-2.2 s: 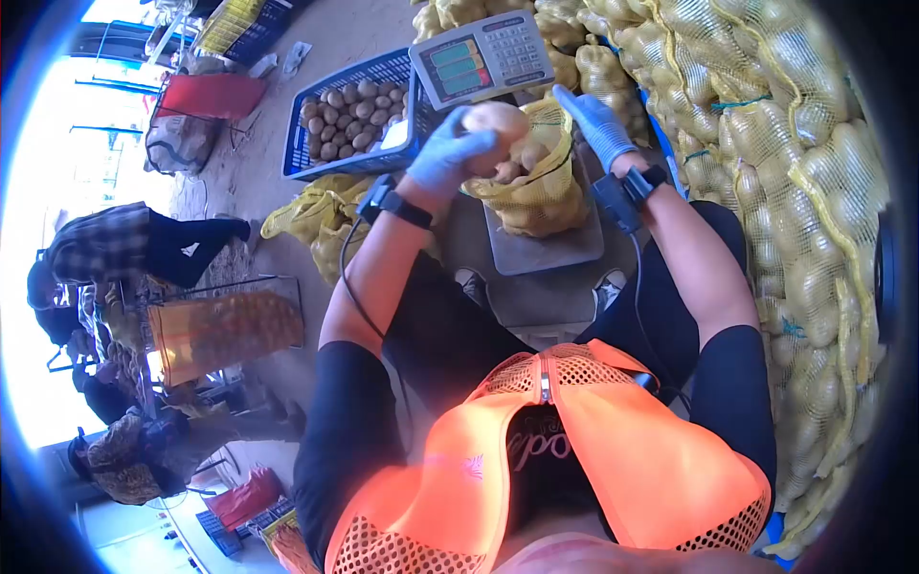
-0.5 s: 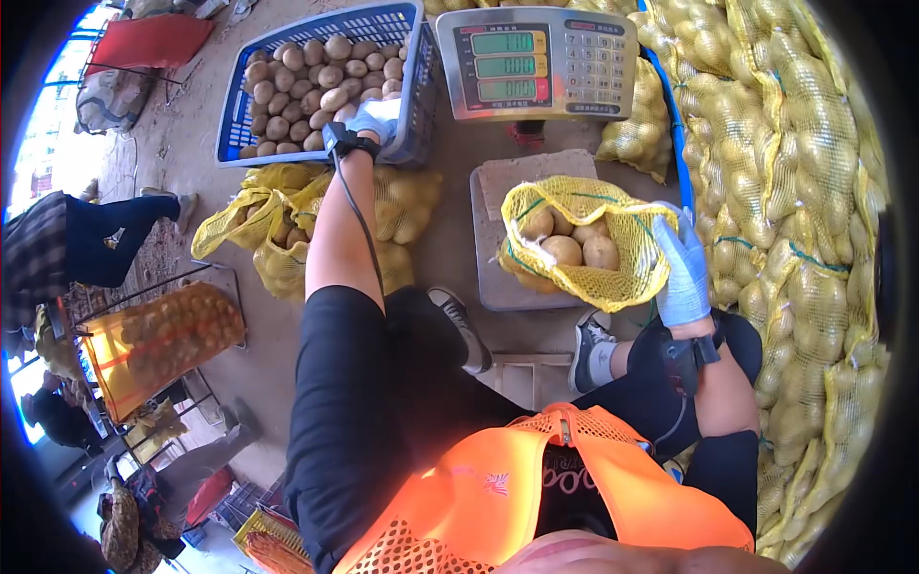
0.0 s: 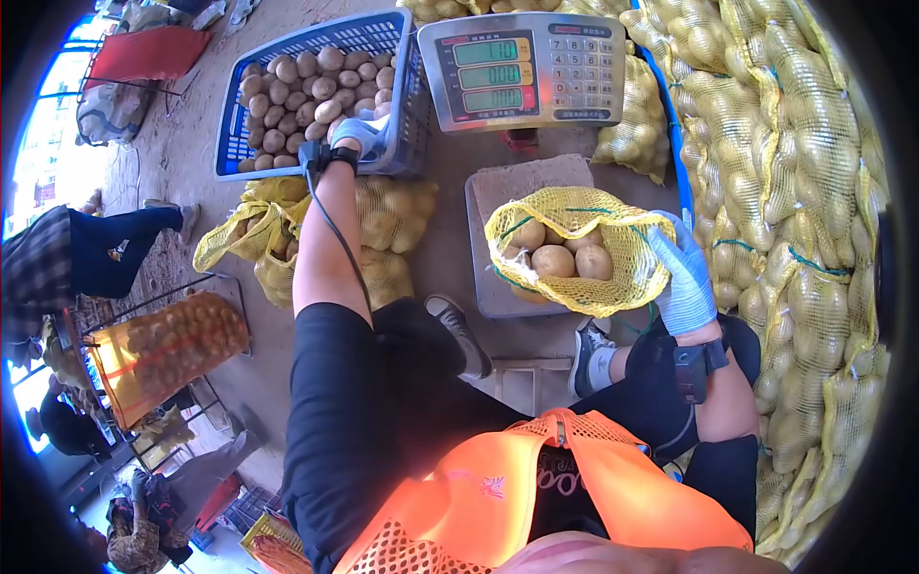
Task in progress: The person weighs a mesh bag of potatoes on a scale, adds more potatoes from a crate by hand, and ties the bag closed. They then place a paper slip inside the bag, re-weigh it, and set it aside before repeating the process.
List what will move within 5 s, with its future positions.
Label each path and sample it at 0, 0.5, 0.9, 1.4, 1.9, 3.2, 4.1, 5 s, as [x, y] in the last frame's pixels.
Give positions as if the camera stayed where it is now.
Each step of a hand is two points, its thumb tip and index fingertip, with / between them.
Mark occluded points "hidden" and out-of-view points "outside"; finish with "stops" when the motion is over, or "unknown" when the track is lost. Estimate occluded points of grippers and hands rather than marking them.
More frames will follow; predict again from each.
yellow mesh bag of potatoes: [572, 251] [558, 265] stops
stack of white paper slips: [376, 121] [324, 93] [646, 338] [618, 335] [576, 300] [616, 268] [567, 265] [522, 192]
left hand: [382, 132]/[373, 128] [325, 105]/[319, 110] [577, 283]/[570, 275] [519, 278]/[515, 267] [483, 262]/[473, 255] [579, 298]/[580, 249] [529, 221]/[521, 232] [451, 157]/[450, 179]
right hand: [653, 232]/[646, 216] [724, 223]/[753, 191] [659, 373]/[665, 288] [704, 327]/[659, 297] [663, 293]/[647, 279] [673, 286]/[680, 277] [641, 279]/[653, 238] [621, 252]/[621, 244]

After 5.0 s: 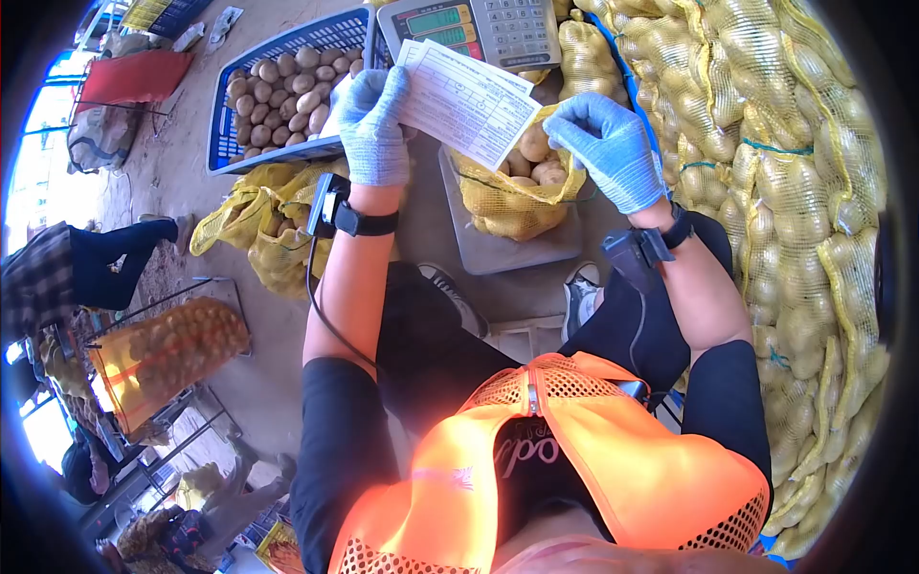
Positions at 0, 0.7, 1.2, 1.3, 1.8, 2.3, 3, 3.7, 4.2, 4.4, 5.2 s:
yellow mesh bag of potatoes: [520, 187] [520, 187] [520, 187] [520, 187] [514, 207] [528, 195] [578, 350] [534, 244] [506, 224] [507, 223] [539, 210]
stack of white paper slips: [462, 100] [334, 104] [340, 108] stops
white paper slip: hidden [536, 80] [530, 161] [526, 162] [511, 169] [530, 185] hidden hidden hidden hidden hidden
left hand: [399, 76]/[401, 95] [313, 114]/[314, 113] [416, 97]/[409, 93] [490, 128]/[468, 103] [462, 143]/[461, 131] [426, 96]/[409, 87] [673, 271]/[682, 225] [435, 123]/[443, 121] [603, 241]/[607, 224] [602, 235]/[607, 224] [530, 260]/[528, 254]
right hand: [553, 128]/[554, 125] [567, 132]/[573, 127] [561, 165]/[559, 161] [549, 178]/[554, 173] [534, 207]/[523, 198] [617, 136]/[641, 107] [760, 279]/[730, 272] [556, 198]/[550, 202] [531, 172]/[529, 179] [529, 184]/[525, 189] [512, 199]/[526, 179]

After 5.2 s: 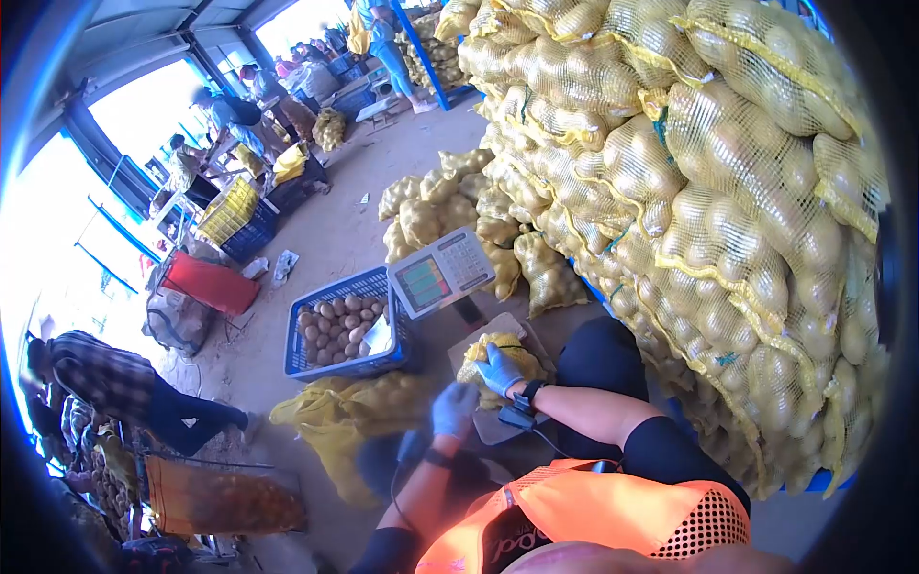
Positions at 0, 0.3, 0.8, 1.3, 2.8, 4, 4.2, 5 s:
yellow mesh bag of potatoes: [495, 367] [498, 388] [499, 388] [498, 382] [497, 373] [495, 380] [490, 373] [493, 371]
left hand: [482, 389]/[482, 387] [518, 358]/[516, 344] [492, 326]/[493, 328] [483, 369]/[485, 370] [474, 381]/[474, 382] [482, 360]/[479, 360] [495, 371]/[493, 371] [482, 362]/[486, 360]
right hand: [472, 363]/[482, 351] [483, 382]/[485, 366] [496, 389]/[494, 372] [496, 328]/[475, 347] [495, 339]/[495, 341] [490, 356]/[489, 346] [486, 347]/[488, 346] [486, 348]/[490, 345]

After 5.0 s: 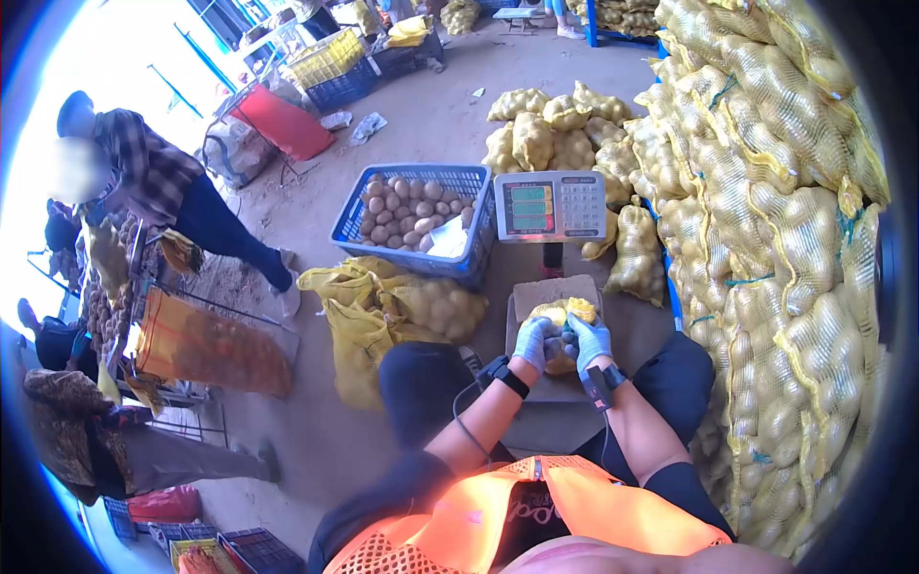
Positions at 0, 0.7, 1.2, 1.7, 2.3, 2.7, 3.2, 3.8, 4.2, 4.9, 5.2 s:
yellow mesh bag of potatoes: [560, 336] [555, 340] [564, 346] [606, 282] hidden hidden hidden hidden hidden hidden hidden
left hand: [557, 323]/[561, 323] [555, 330]/[550, 329] [540, 347]/[549, 357] [591, 313]/[629, 289] [431, 295]/[440, 301] [477, 306]/[483, 309] [459, 344]/[445, 336] [487, 358]/[475, 337] [445, 423]/[457, 410] [391, 406]/[366, 388] [385, 421]/[358, 391]
right hand: [570, 313]/[574, 311] [566, 317]/[568, 316] [570, 321]/[568, 324] [628, 249]/[645, 216] [695, 268]/[698, 253] [666, 343]/[678, 339] [658, 348]/[672, 345] [670, 362]/[672, 349] [679, 434]/[661, 431] [695, 352]/[714, 331] [676, 373]/[706, 351]

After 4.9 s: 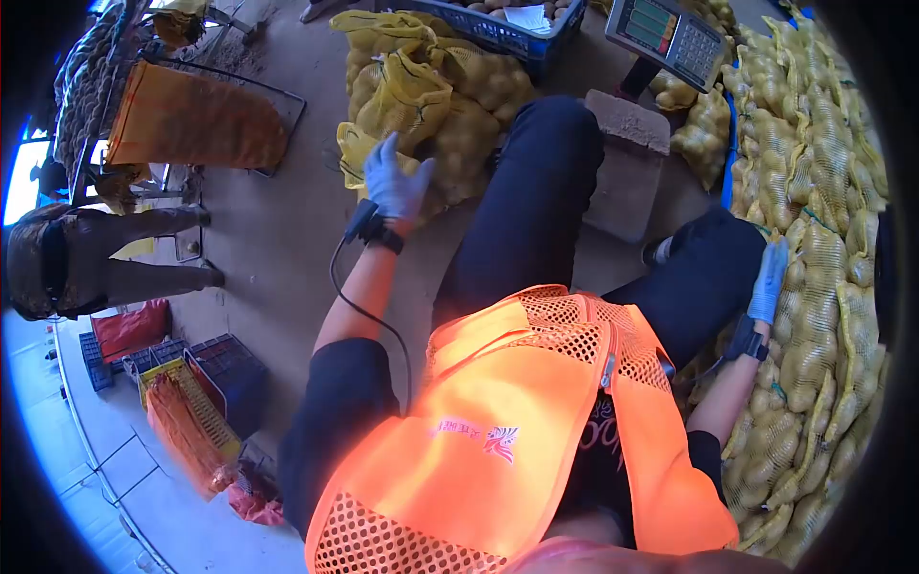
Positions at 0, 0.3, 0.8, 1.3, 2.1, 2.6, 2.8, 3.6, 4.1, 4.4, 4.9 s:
yellow mesh bag of potatoes: [362, 161] [362, 161] [391, 227] [371, 167] [669, 162] [660, 161] [666, 164] [671, 150] [677, 153] [686, 160] [673, 143]
left hand: [437, 166]/[408, 138] [412, 190]/[386, 148] [368, 215]/[359, 201] [231, 176]/[223, 115] [677, 127]/[680, 114] [682, 120]/[673, 91] [657, 109]/[641, 99] [658, 67]/[645, 79] [681, 107]/[655, 102] [682, 121]/[678, 116] [629, 57]/[617, 53]
right hand: [767, 248]/[781, 242] [750, 255]/[778, 253] [758, 262]/[778, 263] [654, 217]/[646, 182] [677, 193]/[636, 192] [689, 195]/[650, 201] [706, 197]/[672, 198] [696, 170]/[677, 168] [725, 175]/[726, 200] [721, 178]/[716, 170] [719, 153]/[709, 149]

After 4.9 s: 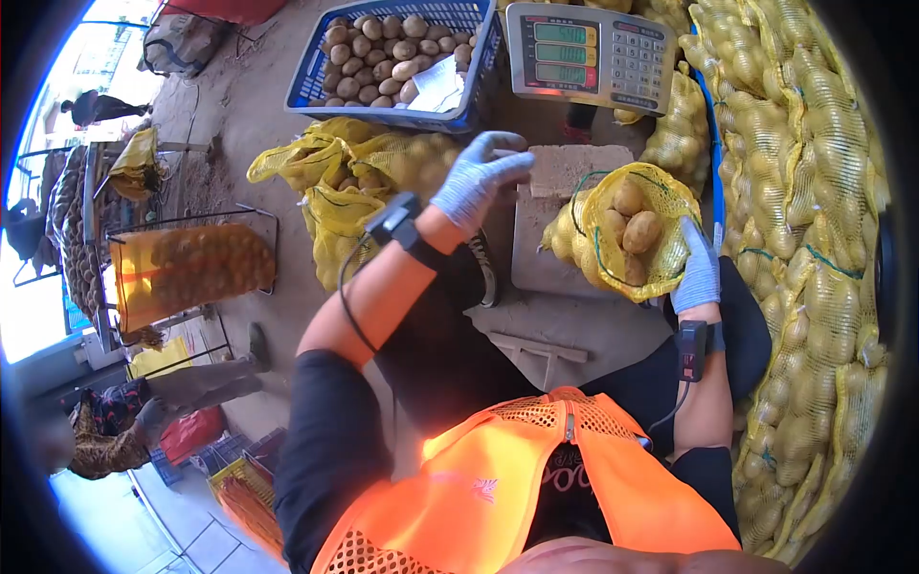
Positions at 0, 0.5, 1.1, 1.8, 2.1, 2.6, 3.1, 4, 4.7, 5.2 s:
yellow mesh bag of potatoes: [620, 232] [624, 222] [623, 217] [646, 230] [659, 257] [644, 247] [621, 236] [631, 233] [642, 220] [658, 248]
white paper slip: hidden hidden hidden hidden hidden hidden hidden hidden [456, 70] [648, 241]
pair of potatoes: hidden hidden [439, 76] [552, 77] [659, 227] [620, 215] [619, 227] [619, 227] [619, 227] hidden
left hand: [529, 155]/[520, 142] [423, 58]/[394, 58] [456, 92]/[439, 84] [509, 28]/[550, 73] [670, 221]/[658, 213] [619, 238]/[606, 196] [505, 95]/[500, 93] [474, 83]/[462, 75] [455, 71]/[440, 72] [627, 274]/[633, 270]
right hand: [685, 220]/[674, 212] [699, 217]/[677, 208] [691, 205]/[671, 197] [697, 222]/[671, 211] [716, 222]/[704, 209] [691, 219]/[684, 211] [773, 237]/[765, 221] [716, 230]/[710, 226] [704, 224]/[700, 221] [711, 235]/[705, 230]

